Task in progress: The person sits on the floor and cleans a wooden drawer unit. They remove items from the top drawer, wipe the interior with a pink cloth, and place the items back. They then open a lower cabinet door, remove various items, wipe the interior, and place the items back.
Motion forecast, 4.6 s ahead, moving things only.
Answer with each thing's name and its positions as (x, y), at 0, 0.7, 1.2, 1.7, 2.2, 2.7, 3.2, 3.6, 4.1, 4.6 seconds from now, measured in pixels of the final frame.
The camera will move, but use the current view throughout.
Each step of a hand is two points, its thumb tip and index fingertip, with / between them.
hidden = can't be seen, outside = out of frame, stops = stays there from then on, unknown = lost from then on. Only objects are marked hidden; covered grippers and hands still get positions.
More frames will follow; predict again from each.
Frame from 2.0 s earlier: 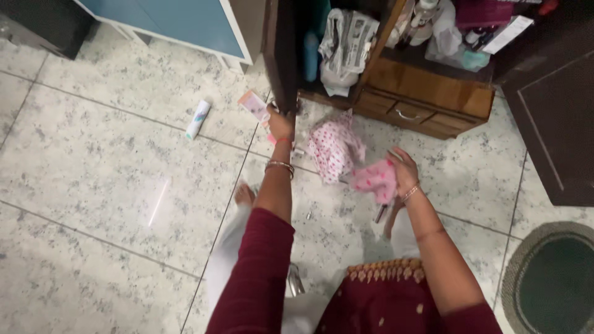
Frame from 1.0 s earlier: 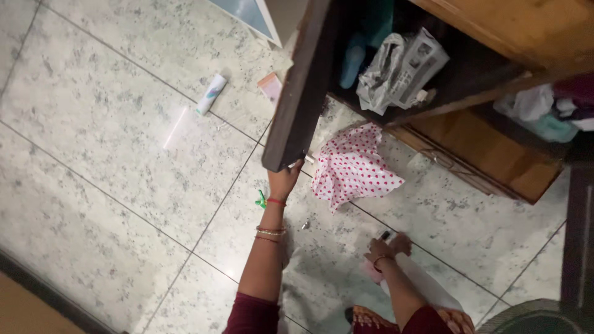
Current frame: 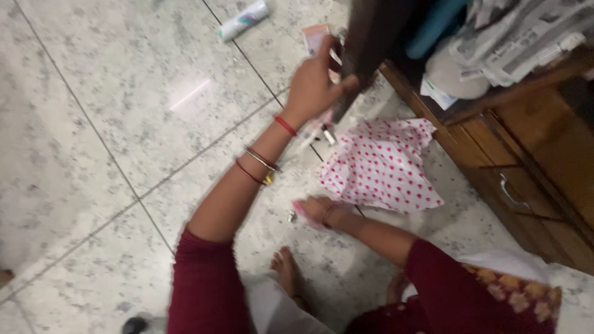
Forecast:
pink wiping cloth: (304, 212) (414, 120) (433, 145) (395, 116) hidden hidden hidden hidden hidden hidden
dark cabinet door: (371, 46) outside stops
folded newspaper: (520, 39) (536, 24) (493, 52) (346, 153) (346, 153) (346, 153) (346, 153) (325, 208) (328, 222) (328, 222)
light blue bottle: (433, 28) (433, 28) (433, 28) (433, 28) outside (426, 40) (367, 137) (358, 169) (356, 184) (356, 184)
round container with pink lid: (455, 74) (455, 74) (455, 74) (455, 74) (455, 74) (455, 74) (455, 74) (455, 74) (446, 69) (394, 151)
left hand: (355, 78)/(336, 45) (426, 79)/(395, 31) (465, 32)/(468, 0) (407, 123)/(425, 81) (381, 92)/(401, 79) (378, 97)/(380, 87) (372, 101)/(381, 84) (379, 94)/(388, 81) stops
right hand: (298, 207)/(304, 206) (434, 62)/(506, 50) (461, 110)/(480, 99) (424, 85)/(423, 82) outside (404, 75)/(411, 65) (365, 140)/(371, 114) (373, 184)/(356, 151) (444, 79)/(463, 51) (387, 135)/(396, 127)

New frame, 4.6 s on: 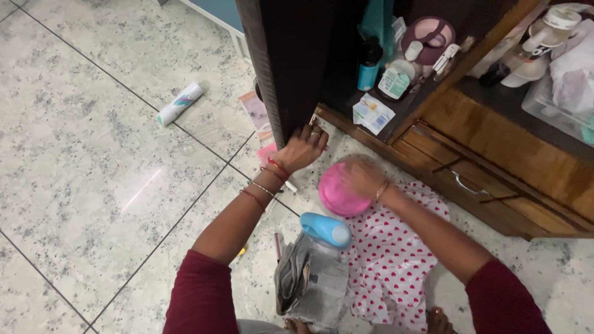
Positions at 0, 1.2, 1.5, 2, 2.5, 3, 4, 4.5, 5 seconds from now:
round container with pink lid: (345, 189) (358, 203) stops
teal dustpan: (377, 22) (364, 163) (372, 209) (406, 236) stops
turquoise bottle with black pump: (368, 71) (392, 185) (404, 227) (427, 240) (449, 253) stops
mauve lidded flask: (428, 42) (428, 42) (428, 42) (437, 43) (420, 66) (353, 145) (312, 181) stops
bunch of clear plastic packets: hidden (384, 40) (384, 40) (384, 40) (384, 40) (384, 40) (380, 41) (364, 74) (345, 145)
small blue box: hidden (375, 69) (375, 69) (375, 69) (375, 69) (375, 69) (375, 69) (374, 111) (373, 153)
left hand: (320, 145)/(321, 133) (324, 149)/(320, 135) (323, 146)/(322, 134) (327, 147)/(318, 134) (325, 147)/(323, 134) (326, 142)/(326, 119) (319, 145)/(324, 132) stops
right hand: (343, 178)/(347, 169) (391, 191)/(388, 173) (415, 234)/(400, 210) (388, 70)/(410, 38) (393, 81)/(402, 53) (357, 177)/(338, 154) (362, 61)/(373, 36) (360, 98)/(362, 85) (346, 170)/(342, 165)

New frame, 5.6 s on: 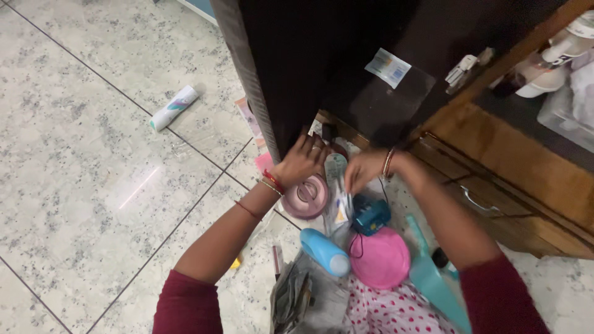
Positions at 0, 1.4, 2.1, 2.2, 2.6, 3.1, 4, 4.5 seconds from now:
pink wiping cloth: hidden (344, 152) (364, 90) (364, 76) (407, 53) (442, 68) (373, 107) (392, 40)
dark cabinet door: (274, 67) (274, 67) (289, 86) (288, 83) (235, 60) (242, 60) (286, 76) (249, 53)
left hand: (319, 157)/(327, 143) (352, 162)/(340, 121) (294, 132)/(265, 75) (292, 134)/(259, 78) (275, 140)/(273, 139) (280, 146)/(272, 122) (294, 131)/(269, 87) (289, 139)/(278, 116)
right hand: (356, 191)/(347, 190) (344, 160)/(346, 144) (364, 111)/(365, 99) (362, 100)/(360, 88) (371, 61)/(376, 49) (389, 82)/(399, 66) (355, 119)/(368, 109) (379, 46)/(392, 33)

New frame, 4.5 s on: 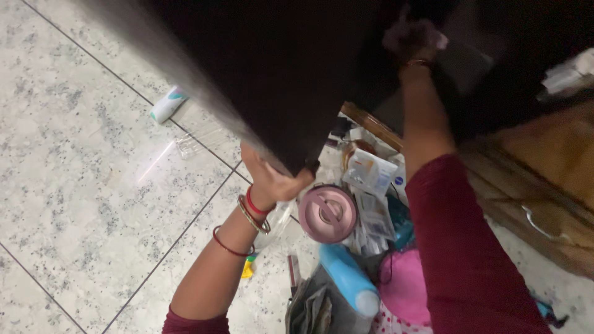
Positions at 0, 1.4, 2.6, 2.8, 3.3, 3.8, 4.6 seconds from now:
pink wiping cloth: (415, 35) (411, 85) (358, 146) (386, 71) (409, 34) (461, 69) (371, 170)
dark cabinet door: (260, 70) (289, 86) (277, 72) (275, 76) (183, 109) (236, 72) (314, 108)
left hand: (307, 167)/(295, 142) (309, 162)/(285, 123) (300, 161)/(287, 135) (304, 165)/(292, 143) (286, 188)/(288, 181) (303, 170)/(298, 156) (316, 157)/(287, 160)
right hand: (401, 42)/(415, 27) (378, 122)/(391, 108) (365, 133)/(363, 126) (390, 88)/(392, 80) (394, 44)/(396, 38) (443, 75)/(448, 72) (377, 166)/(375, 159)

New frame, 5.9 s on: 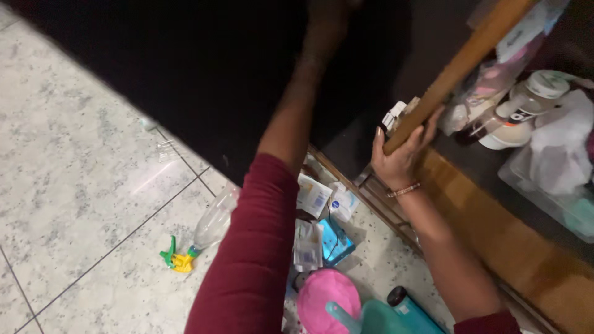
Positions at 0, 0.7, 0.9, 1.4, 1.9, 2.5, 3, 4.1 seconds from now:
pink wiping cloth: hidden hidden outside hidden hidden (410, 98) (330, 171) (394, 95)
left hand: (374, 27)/(387, 5) outside outside (403, 2)/outside (377, 53)/(372, 47) (405, 96)/(403, 85) (345, 130)/(345, 115) (398, 97)/(398, 85)
right hand: (381, 129)/(425, 123) (377, 138)/(418, 135) (379, 140)/(419, 137) (381, 141)/(430, 139) (389, 138)/(444, 132) (394, 148)/(401, 140) (392, 139)/(443, 139) (389, 139)/(440, 133)

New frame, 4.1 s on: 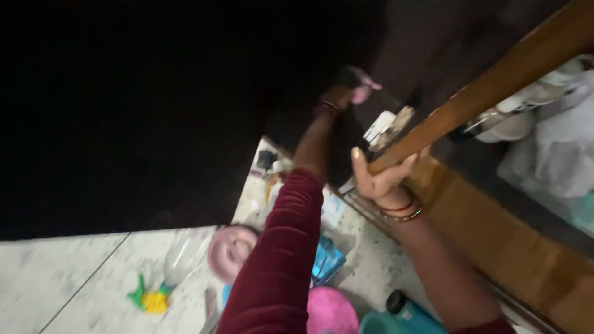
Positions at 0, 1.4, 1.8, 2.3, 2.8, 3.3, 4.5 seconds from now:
pink wiping cloth: (362, 85) (312, 44) (365, 90) (299, 221) (339, 296) (372, 316) (361, 278)
round container with pink lid: (331, 312) (331, 312) (331, 312) (331, 312) (331, 312) (334, 327) (313, 158)
left hand: (366, 88)/(366, 74) (308, 53)/(297, 47) (368, 109)/(369, 99) (306, 199)/(312, 188) (335, 287)/(335, 269) (329, 309)/(313, 296) (289, 149)/(274, 162)
right hand: (361, 151)/(419, 146) (355, 147)/(407, 143) (355, 148)/(405, 145) (352, 165)/(395, 148) (349, 293)/(349, 276) (368, 320)/(368, 309) (360, 266)/(360, 256)

